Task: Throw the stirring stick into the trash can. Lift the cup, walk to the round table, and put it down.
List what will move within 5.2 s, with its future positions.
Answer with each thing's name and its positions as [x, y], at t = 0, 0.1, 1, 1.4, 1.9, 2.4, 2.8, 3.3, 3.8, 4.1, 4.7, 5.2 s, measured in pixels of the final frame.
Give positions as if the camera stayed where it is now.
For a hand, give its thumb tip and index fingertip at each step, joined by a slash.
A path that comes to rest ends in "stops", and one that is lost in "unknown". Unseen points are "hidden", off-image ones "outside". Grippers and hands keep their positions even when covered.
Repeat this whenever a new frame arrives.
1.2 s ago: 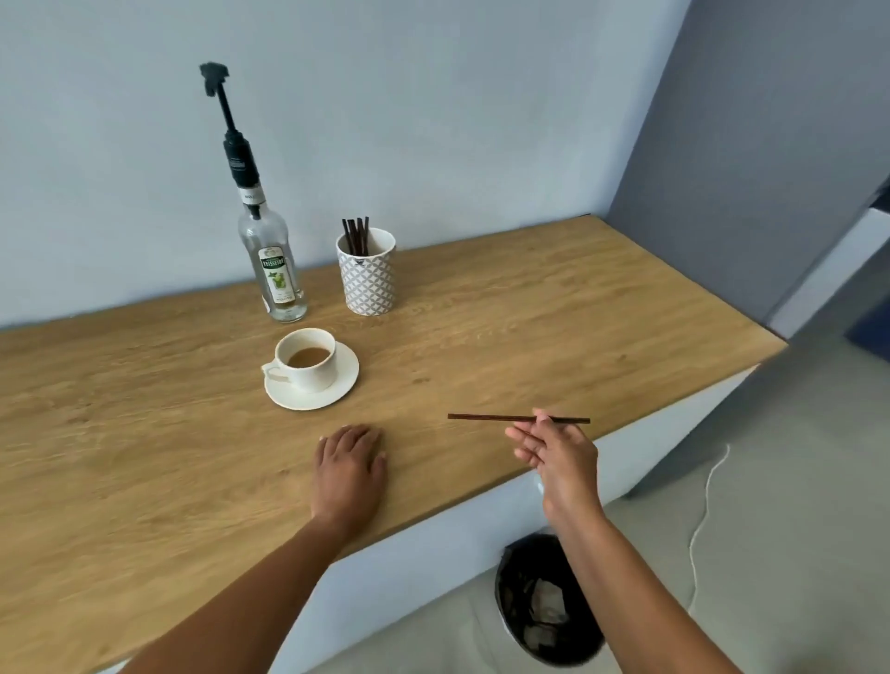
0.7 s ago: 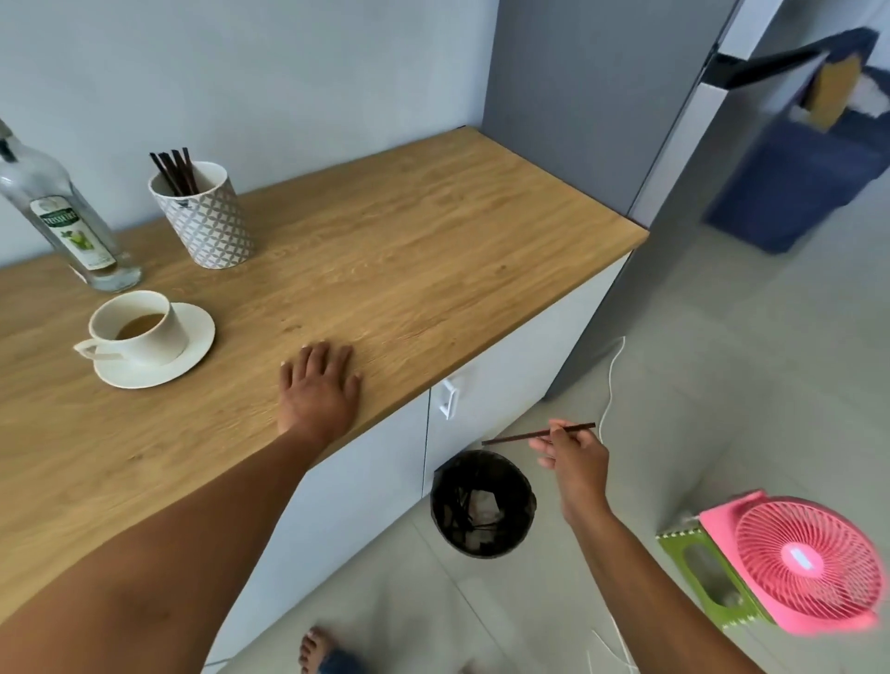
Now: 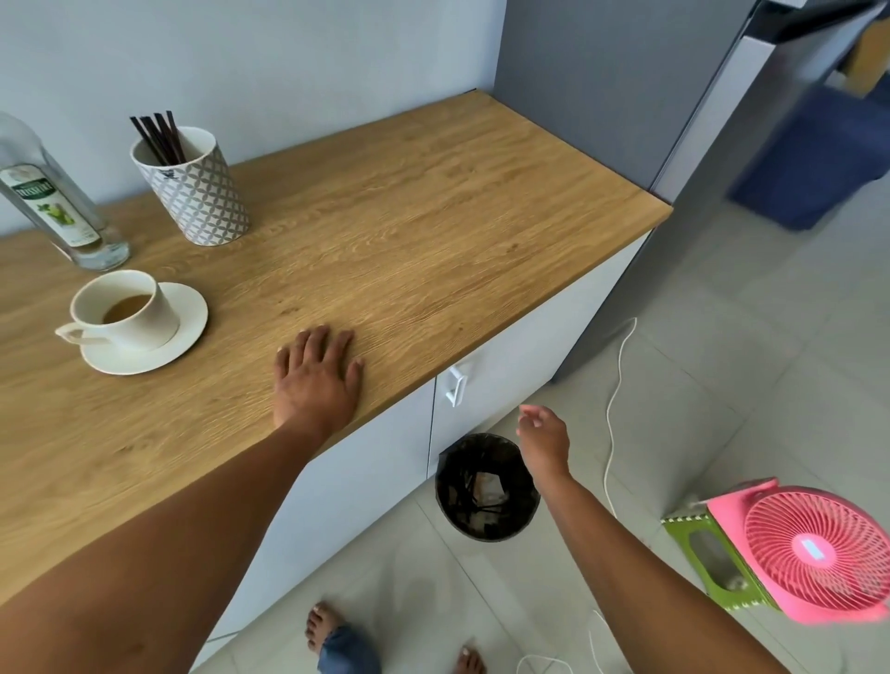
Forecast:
white coffee cup with saucer: [133, 320] [133, 320] [133, 320] [131, 317] [137, 314] [152, 321] [152, 323] [134, 338] [38, 428] outside outside hidden
left hand: [356, 356]/[344, 330] [357, 357]/[344, 330] [98, 363]/[60, 341] [77, 340]/[69, 323] [79, 335]/[75, 321] [96, 352]/[68, 348] [101, 353]/[91, 340] [88, 371]/[69, 361] outside outside unknown
right hand: [525, 418]/[516, 408] [510, 413]/[497, 402] [194, 317]/[199, 293] [141, 331]/[160, 278] [154, 317]/[155, 277] [183, 291]/[199, 270] [183, 303]/[191, 300] [175, 314]/[156, 303] [81, 382]/[29, 368] outside outside unknown

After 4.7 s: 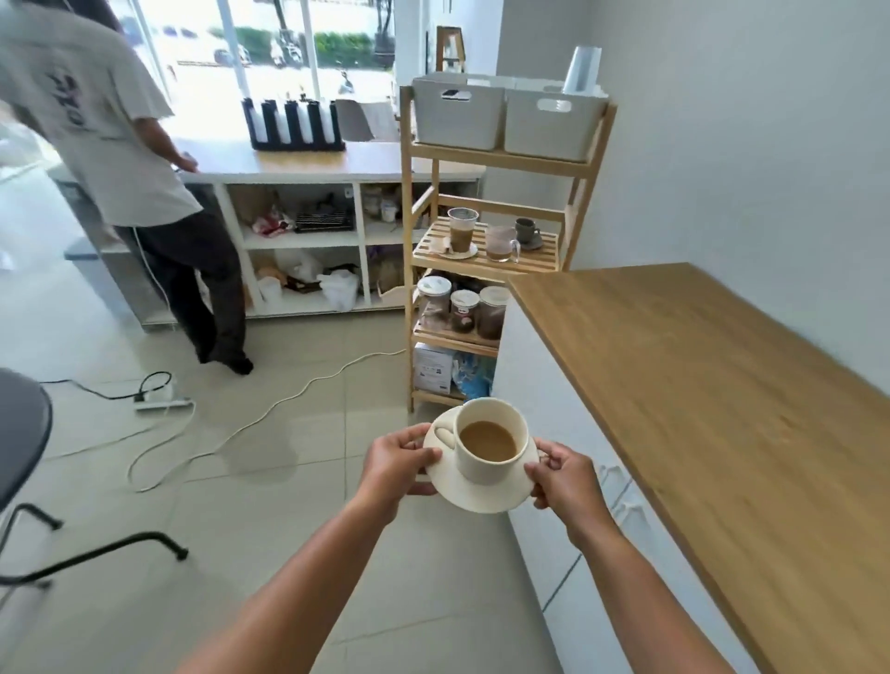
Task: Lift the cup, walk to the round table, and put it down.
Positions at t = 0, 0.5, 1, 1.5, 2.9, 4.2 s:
white coffee cup with saucer: [485, 450] [246, 451] [74, 418] outside outside outside
left hand: [437, 456]/[439, 430] [199, 474]/[192, 449] [19, 455]/[6, 435] outside outside outside
right hand: [531, 467]/[522, 441] [305, 450]/[286, 427] [137, 404]/[109, 387] [15, 393]/outside outside outside

